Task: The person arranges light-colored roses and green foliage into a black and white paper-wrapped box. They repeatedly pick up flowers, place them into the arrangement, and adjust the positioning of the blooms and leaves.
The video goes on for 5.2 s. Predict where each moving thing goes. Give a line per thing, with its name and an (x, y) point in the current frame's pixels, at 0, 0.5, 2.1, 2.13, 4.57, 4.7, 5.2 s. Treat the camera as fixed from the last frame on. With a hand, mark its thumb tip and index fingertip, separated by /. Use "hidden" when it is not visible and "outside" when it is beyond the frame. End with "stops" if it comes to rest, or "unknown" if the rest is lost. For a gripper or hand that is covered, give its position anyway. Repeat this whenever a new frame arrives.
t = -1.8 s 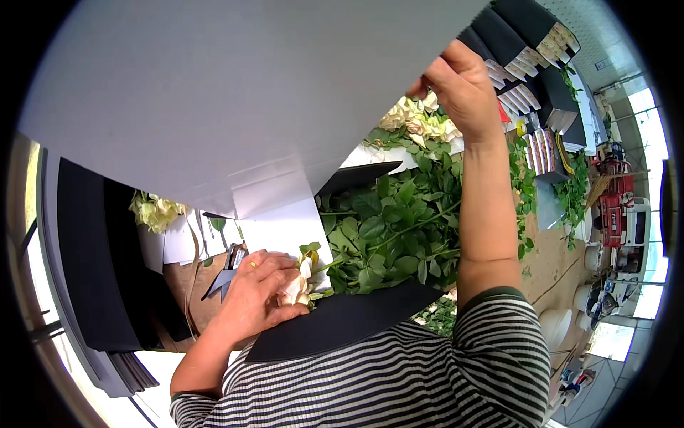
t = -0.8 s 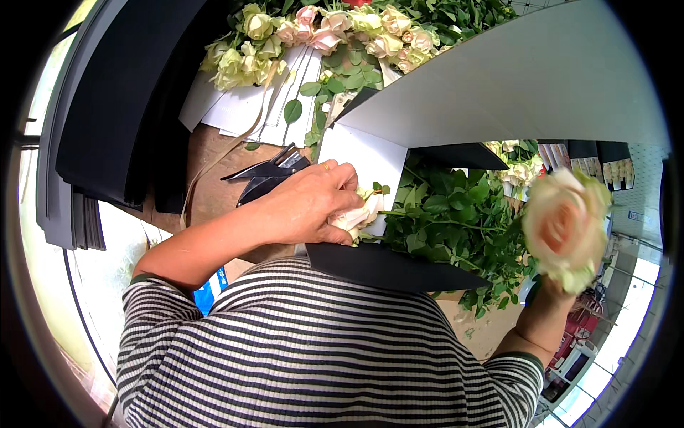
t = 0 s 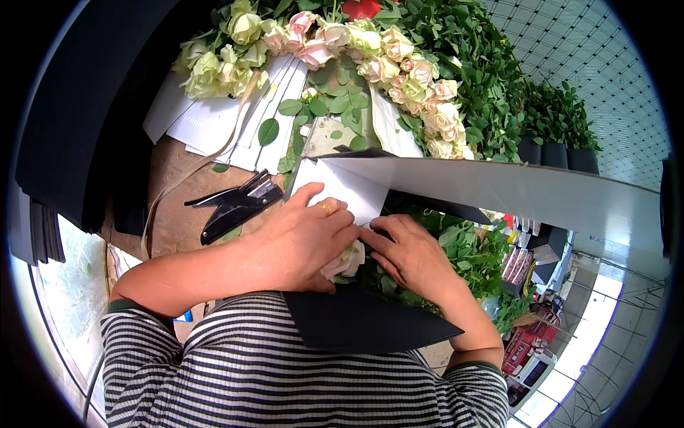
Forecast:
cream-pink rose: (344, 238) hidden (343, 248) (342, 248) (329, 240) (323, 235) (320, 238)
cream rose: hidden hidden (346, 205) (348, 206) (336, 211) (329, 206) (326, 212)
pale blush rose: hidden hidden hidden hidden hidden (600, 103) (621, 190)
left hand: (324, 288)/(353, 230) (327, 287)/(346, 240) (320, 285)/(342, 226) (323, 281)/(345, 224) (312, 277)/(337, 214) (304, 278)/(330, 213) (308, 284)/(328, 222)
right hand: (380, 254)/(367, 234) (465, 135)/(457, 119) (378, 218)/(363, 202) (378, 218)/(363, 202) (642, 152)/(646, 142) (589, 96)/(586, 87) unknown

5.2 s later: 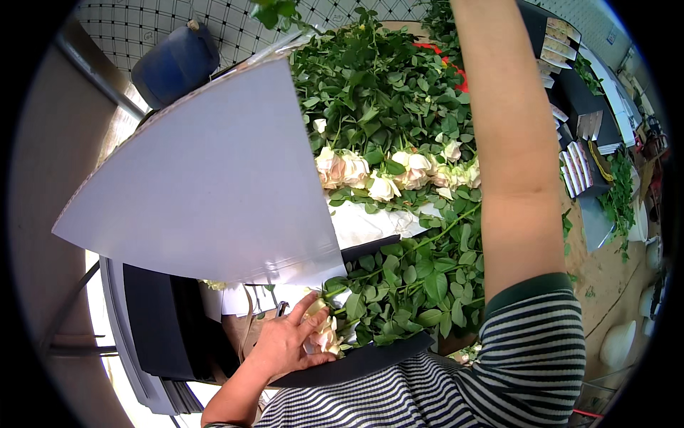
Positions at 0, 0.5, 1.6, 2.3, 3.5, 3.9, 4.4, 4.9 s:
white folded cardboard divider strip: (224, 193) (224, 193) (224, 193) (328, 322) (334, 345) (331, 343) (329, 368) (329, 368)
cream-pink rose: (324, 324) (339, 316) hidden hidden hidden hidden hidden hidden
pale blush rose: (462, 11) (615, 107) (306, 283) hidden hidden hidden hidden hidden
greenish-white rose: hidden hidden hidden hidden (374, 137) (330, 53) (364, 333) (336, 357)
left hand: (334, 357)/(323, 311) (340, 350)/(329, 303) (340, 349)/(329, 305) (314, 337)/(312, 320) (348, 348)/(357, 329) (349, 343)/(356, 316) (318, 305)/(332, 299) (337, 366)/(342, 347)

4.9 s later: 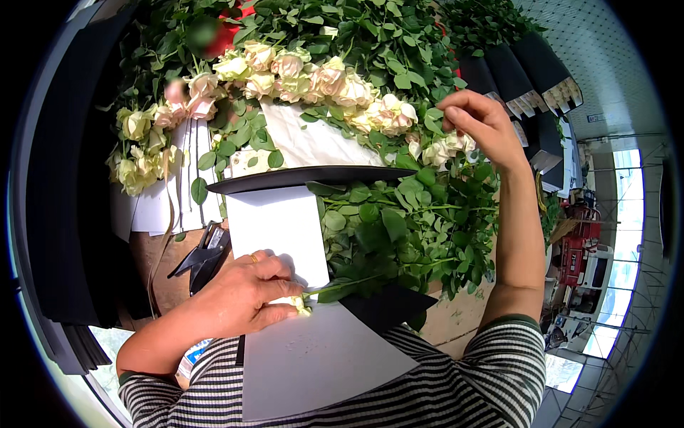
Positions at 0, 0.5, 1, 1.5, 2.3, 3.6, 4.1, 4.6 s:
ivory rose: hidden hidden (621, 177) (311, 220) (286, 270) stops
left hand: (292, 316)/(299, 292) (296, 313)/(290, 289) (298, 306)/(297, 280) (296, 313)/(295, 290) (282, 318)/(281, 289) (287, 312)/(275, 269) (286, 313)/(275, 271) (286, 312)/(280, 267)
right hand: (448, 114)/(438, 111) (429, 108)/(422, 104) (533, 99)/(529, 75) (382, 239)/(360, 215) (317, 278)/(303, 261) unknown

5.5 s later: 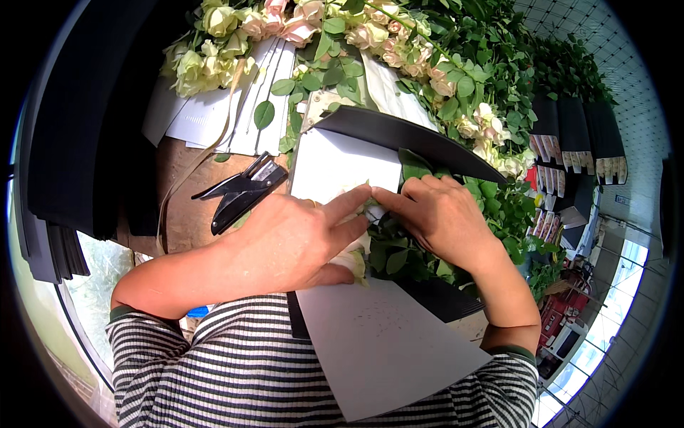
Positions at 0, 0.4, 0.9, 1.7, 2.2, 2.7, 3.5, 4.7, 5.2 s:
greenish-white rose: (351, 263) (343, 259) (340, 261) (344, 258) (357, 260) (361, 264) (336, 252) (347, 254) (354, 263)
ivory rose: (355, 238) (351, 236) (344, 240) (350, 237) (369, 235) (372, 242) (336, 229) (353, 232) (363, 242)
pale cream rose: (363, 203) (351, 205) (342, 195) (347, 196) (355, 197) (353, 200) (339, 197) (354, 206) hidden
large light pink rose: hidden hidden (546, 52) (514, 49) (380, 151) (381, 164) (500, 387) hidden hidden
light pink rose: hidden hidden hidden hidden hidden hidden hidden (640, 270) (368, 169)
left hand: (338, 275)/(357, 221) (342, 276)/(353, 222) (341, 276)/(348, 221) (339, 272)/(354, 220) (348, 270)/(364, 222) (345, 274)/(362, 225) (326, 266)/(340, 209) (340, 267)/(357, 214) (343, 275)/(360, 227)
right hand: (410, 207)/(388, 189) (484, 70)/(483, 58) (641, 181)/(645, 172) (631, 253)/(642, 240) (496, 240)/(483, 243) (415, 181)/(407, 161) (504, 397)/(506, 397) (603, 233)/(609, 202) (395, 181)/(387, 170)

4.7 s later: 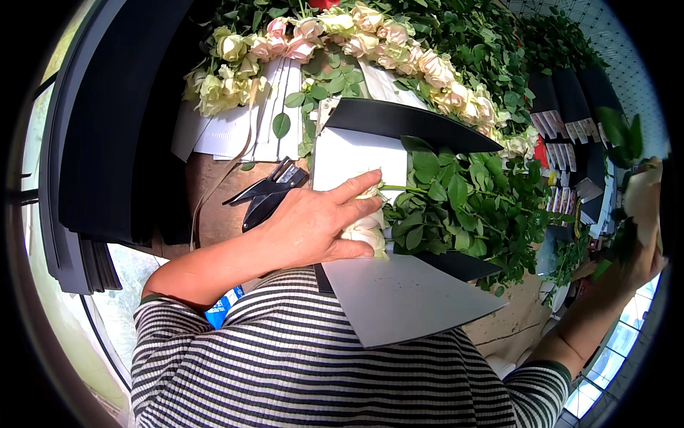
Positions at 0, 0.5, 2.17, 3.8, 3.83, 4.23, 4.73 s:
white folded cardboard divider strip: (374, 267) (374, 267) (374, 267) (366, 193) (386, 202) (367, 163) (345, 171)
black corrugated wrapper: (454, 266) (454, 266) (454, 266) (454, 266) (454, 266) (454, 266) (388, 160)
light pink rose: (643, 198) (377, 162) (366, 162) hidden hidden hidden hidden
left hand: (361, 251)/(371, 200) (364, 257)/(374, 211) (359, 250)/(373, 178) (339, 181)/(349, 157) (350, 178)/(355, 155) (399, 243)/(411, 190) (386, 255)/(400, 207)
right hand: (596, 172)/(595, 142) (401, 169)/(393, 160) (638, 165)/(651, 129) (408, 175)/(405, 197) (409, 175)/(406, 197) (409, 107)/(420, 91) (407, 182)/(396, 167)

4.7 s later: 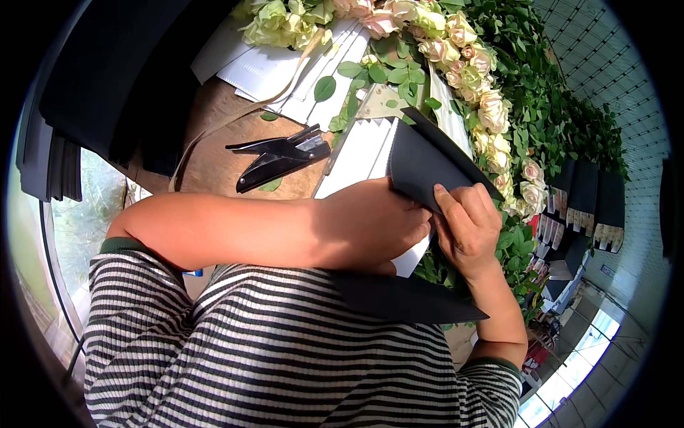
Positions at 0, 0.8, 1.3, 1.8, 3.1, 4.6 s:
black plier stapler: (280, 156) (280, 156) hidden hidden (304, 163) (340, 179)
white folded cardboard divider strip: (379, 166) (344, 189) stops
black corrugated wrapper: (430, 177) (434, 187) (430, 205) (415, 216) (418, 224) (404, 218)
left hand: (387, 266)/(417, 225) (395, 171)/(364, 191) (381, 187)/(379, 180) (380, 163)/(366, 177) (304, 182)/(287, 132) (319, 193)/(296, 147)
right hand: (437, 205)/(438, 188) (424, 214)/(421, 194) (417, 304)/(428, 297) (412, 215)/(428, 214) (407, 176)/(430, 142) (409, 182)/(437, 148)

